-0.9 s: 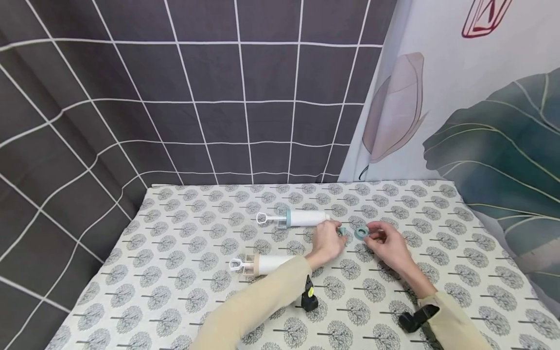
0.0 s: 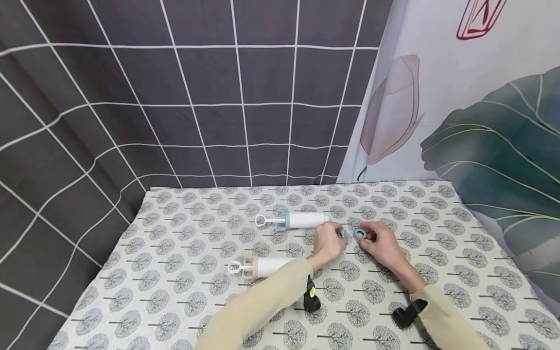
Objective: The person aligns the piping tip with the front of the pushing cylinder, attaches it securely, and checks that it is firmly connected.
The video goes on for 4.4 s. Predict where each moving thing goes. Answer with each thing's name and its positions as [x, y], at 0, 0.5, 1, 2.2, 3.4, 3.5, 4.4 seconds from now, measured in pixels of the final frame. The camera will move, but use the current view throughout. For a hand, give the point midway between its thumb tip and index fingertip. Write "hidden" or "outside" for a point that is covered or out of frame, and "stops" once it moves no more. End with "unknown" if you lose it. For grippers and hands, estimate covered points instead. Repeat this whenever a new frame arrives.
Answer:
teal piping tip: [345, 234] [345, 236] [349, 240] [343, 234] [331, 235] [331, 235] [344, 242]
teal coupler ring: [361, 233] [360, 234] [361, 236] [358, 235] [343, 238] [342, 238] [337, 238]
left hand: [349, 236] [349, 237] [347, 239] [336, 236] [330, 241] [330, 242] [335, 246]
right hand: [365, 235] [365, 237] [367, 238] [365, 240] [350, 243] [349, 243] [343, 244]

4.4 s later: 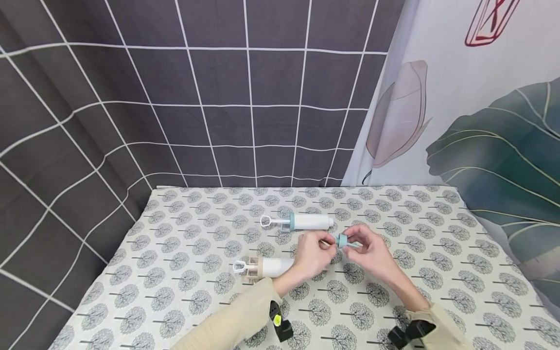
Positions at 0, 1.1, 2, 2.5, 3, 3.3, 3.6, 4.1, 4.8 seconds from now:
left hand: [341, 248] [343, 249] [313, 225] [306, 216] [307, 215] [309, 218] [309, 220] [309, 222] [306, 225]

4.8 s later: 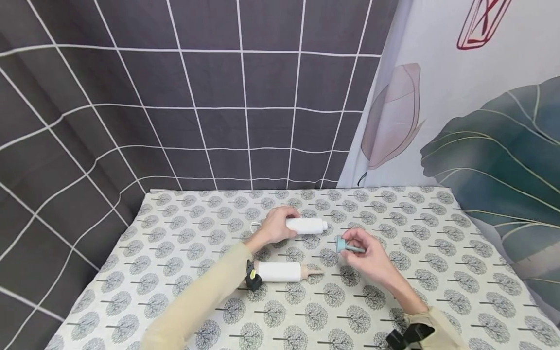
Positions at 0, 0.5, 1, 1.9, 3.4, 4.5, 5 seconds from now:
teal piping tip: [353, 249] [352, 248] [350, 247] [343, 250] stops
teal coupler ring: [340, 245] [340, 244] [337, 245] [329, 248] stops
white piping cylinder with teal collar: [299, 226] [296, 231] [296, 242] [296, 247] stops
left hand: [302, 227] [297, 234] [297, 245] stops
right hand: [347, 252] [347, 251] [344, 252] [336, 254] stops

